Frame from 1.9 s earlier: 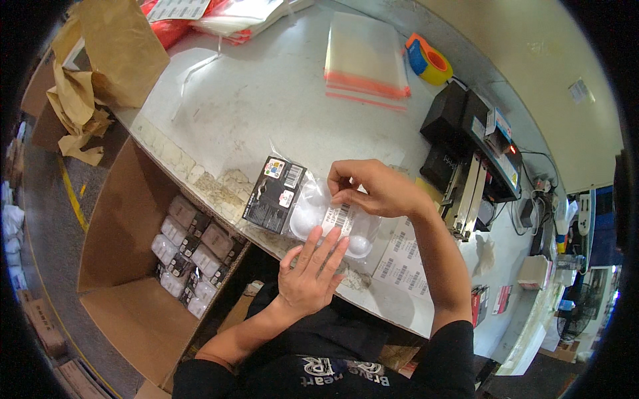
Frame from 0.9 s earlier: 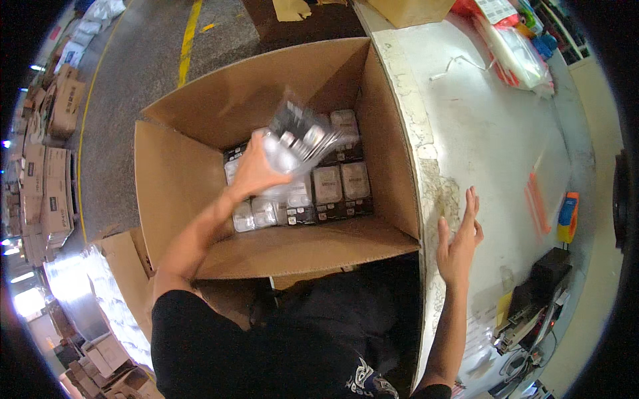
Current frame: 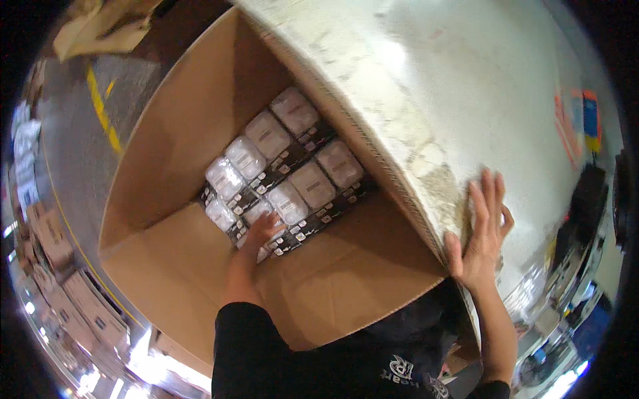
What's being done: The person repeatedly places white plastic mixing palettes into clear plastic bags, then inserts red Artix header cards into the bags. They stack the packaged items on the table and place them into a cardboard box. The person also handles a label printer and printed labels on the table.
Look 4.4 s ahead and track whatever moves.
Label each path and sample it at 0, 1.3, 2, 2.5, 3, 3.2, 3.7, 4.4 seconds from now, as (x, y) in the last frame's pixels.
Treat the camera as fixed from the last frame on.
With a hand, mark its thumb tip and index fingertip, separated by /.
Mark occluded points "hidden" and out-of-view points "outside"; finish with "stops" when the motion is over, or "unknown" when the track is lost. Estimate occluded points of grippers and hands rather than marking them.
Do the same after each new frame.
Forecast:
left hand: (275, 228)/(285, 225) (457, 359)/(474, 358) (487, 349)/(500, 351) (491, 345)/(502, 351) (498, 337)/(509, 343) stops
right hand: (448, 230)/(476, 183) outside unknown

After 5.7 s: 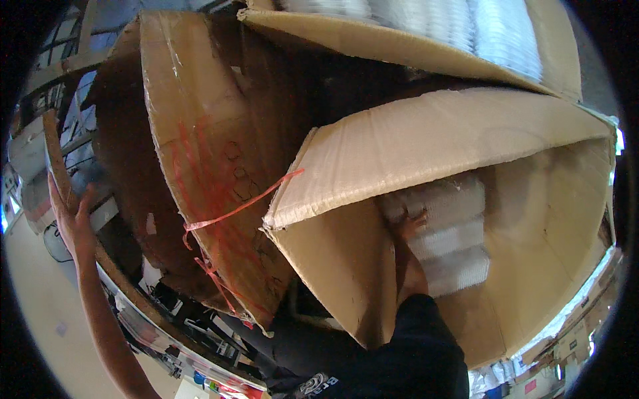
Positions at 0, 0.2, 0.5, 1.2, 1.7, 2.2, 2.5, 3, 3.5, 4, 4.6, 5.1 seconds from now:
stack of bagged white palettes: (434, 199) (432, 206) (433, 203) (423, 270) outside outside (225, 397) outside outside (202, 390) outside outside
smaller stack of bagged white palettes: hidden hidden hidden hidden hidden hidden hidden hidden (96, 319) (102, 295) (98, 289) (104, 305)
left hand: (82, 185)/(51, 171) (81, 186)/(52, 171) (80, 185)/(53, 171) (95, 163)/(57, 161) outside (248, 386)/(229, 362) (249, 383)/(236, 357) (258, 392)/(234, 366) (227, 393)/(217, 367) (224, 377)/(228, 359) (222, 387)/(220, 373) (210, 373)/(215, 373)
right hand: (385, 219)/(407, 204) (391, 230)/(406, 206) (386, 219)/(407, 202) (429, 266)/(452, 216) outside/(206, 395) (225, 392)/(210, 377) (221, 382)/(192, 368) (219, 374)/(188, 354) (104, 325)/(71, 313) (94, 297)/(89, 290) (125, 295)/(122, 294) (115, 327)/(96, 311)

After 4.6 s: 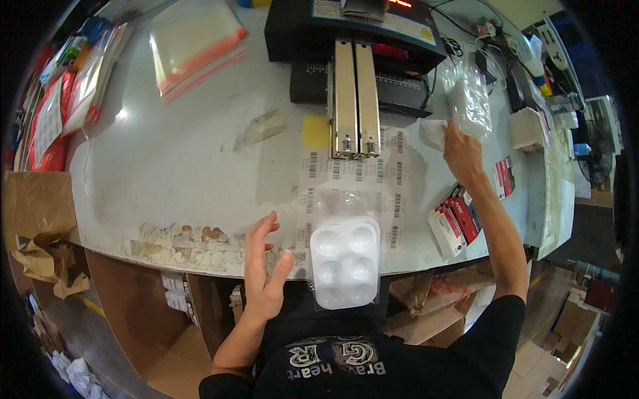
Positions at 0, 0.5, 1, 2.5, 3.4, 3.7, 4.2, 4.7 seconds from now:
bagged white palette: hidden hidden (363, 269) (343, 264) (338, 216) (244, 228) (226, 222) (226, 222)
bagged white palette: hidden hidden hidden hidden hidden hidden (359, 253) (351, 275)
red Artix header card: hidden hidden (466, 205) (352, 202) (332, 144) (243, 163) (226, 164) (226, 164)
red Artix header card: hidden hidden hidden hidden hidden (467, 204) (454, 217) (372, 221)
left hand: (293, 256)/(273, 217) (307, 218)/(299, 224) (338, 227)/(345, 220) (300, 224)/(308, 226) (300, 163)/(303, 184) (225, 180)/(219, 181) (334, 230)/(323, 233) (340, 240)/(341, 241)
right hand: (444, 133)/(448, 130) (480, 149)/(496, 134) (457, 215)/(474, 191) (387, 236)/(383, 237) (371, 171)/(364, 175) (455, 218)/(489, 185) (453, 216)/(457, 189) (369, 229)/(376, 209)

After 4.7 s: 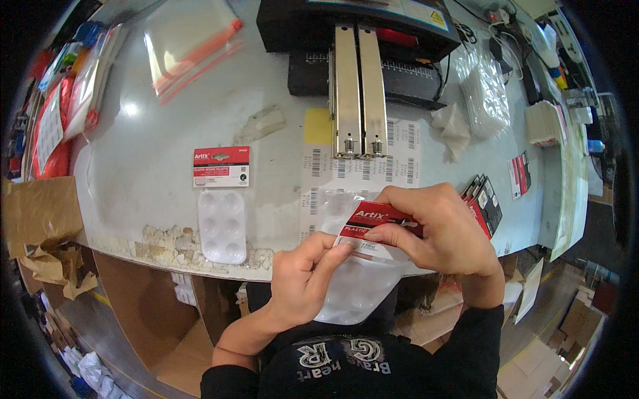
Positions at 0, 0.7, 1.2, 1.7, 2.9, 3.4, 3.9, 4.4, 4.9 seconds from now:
bagged white palette: (354, 285) (336, 277) (337, 226) (222, 220) stops
bagged white palette: hidden hidden hidden hidden (337, 275) (333, 272) (339, 224) (170, 217) (170, 217)
red Artix header card: (377, 229) (340, 196) (330, 143) (214, 158) stops
red Artix header card: hidden hidden hidden (494, 212) (346, 204) (337, 194) (329, 140) (163, 164) (163, 164)
red Artix header card: hidden hidden hidden hidden hidden hidden hidden (486, 211) (380, 220)
left hand: (344, 248)/(345, 247) (304, 211)/(307, 228) (294, 167)/(296, 180) (329, 224)/(319, 218) (304, 226)/(309, 223) (300, 208)/(305, 221) (294, 168)/(300, 178) (322, 219)/(314, 218) (340, 238)/(342, 231)
right hand: (373, 238)/(382, 215) (384, 220)/(379, 228) (400, 176)/(404, 163) (483, 214)/(493, 195) (391, 232)/(393, 222) (382, 223)/(377, 227) (387, 176)/(381, 173) (477, 217)/(494, 194) (368, 238)/(384, 210)

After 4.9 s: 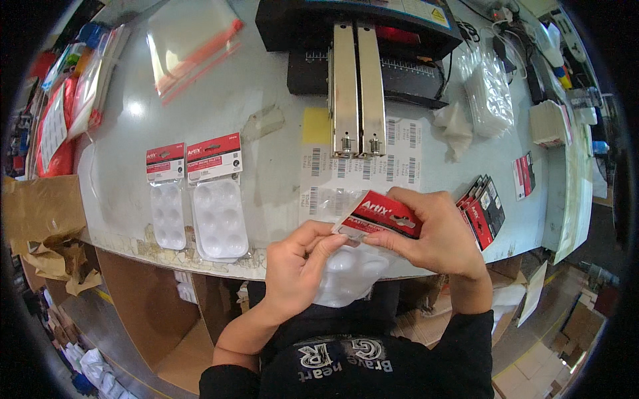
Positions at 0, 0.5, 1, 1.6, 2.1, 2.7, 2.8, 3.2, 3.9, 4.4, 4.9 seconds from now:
bagged white palette: (347, 274) (336, 264) (341, 249) (229, 220) (219, 216) stops
bagged white palette: hidden hidden hidden hidden hidden (346, 286) (349, 286) (336, 276) (336, 281) (340, 218) (162, 199)
red Artix header card: (379, 220) (345, 200) (341, 168) (217, 157) (207, 156) stops
red Artix header card: hidden hidden hidden hidden (483, 215) (379, 221) (375, 227) (349, 211) (344, 206) (331, 138) (141, 164)
left hand: (338, 238)/(340, 231) (301, 213)/(307, 216) (306, 184)/(308, 201) (188, 175)/(172, 176) (324, 219)/(311, 214) (342, 249)/(343, 244) (341, 248)/(344, 248) (312, 229)/(320, 235) (299, 218)/(314, 224) (301, 162)/(308, 177) (320, 227)/(306, 219)
right hand: (366, 239)/(384, 210) (382, 229)/(385, 228) (383, 187)/(377, 197) (459, 226)/(495, 182) (460, 215)/(479, 186) (366, 246)/(379, 212) (362, 253)/(376, 218) (383, 238)/(388, 226) (384, 237)/(381, 240) (384, 173)/(375, 171) (470, 229)/(500, 192)

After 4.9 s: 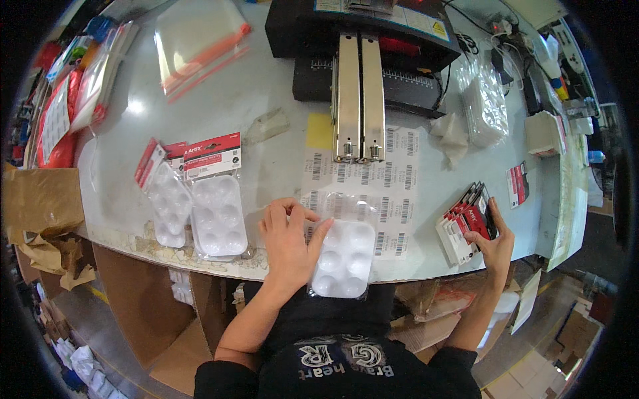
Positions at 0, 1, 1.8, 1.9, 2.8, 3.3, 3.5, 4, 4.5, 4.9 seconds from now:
bagged white palette: hidden (339, 269) (337, 250) (336, 254) (340, 220) (233, 214) (262, 202) stops
red Artix header card: (479, 211) (358, 211) (340, 181) (339, 185) (334, 143) (217, 153) (247, 143) stops
red Artix header card: hidden hidden hidden hidden hidden (479, 213) (476, 211) (473, 221) (369, 231) (350, 206)
left hand: (319, 230)/(305, 221) (318, 226)/(322, 229) (305, 191)/(307, 204) (304, 195)/(309, 209) (305, 162)/(307, 178) (185, 175)/(183, 172) (295, 220)/(282, 214) (331, 233)/(332, 229) (342, 243)/(340, 245) (309, 222)/(315, 223)
right hand: (464, 235)/(494, 200) (387, 213)/(395, 191) (378, 198)/(378, 205) (379, 206)/(378, 213) (385, 172)/(383, 182) (455, 229)/(492, 192) (454, 239)/(490, 200) (474, 221)/(482, 205) (372, 238)/(376, 219) (383, 231)/(385, 232)

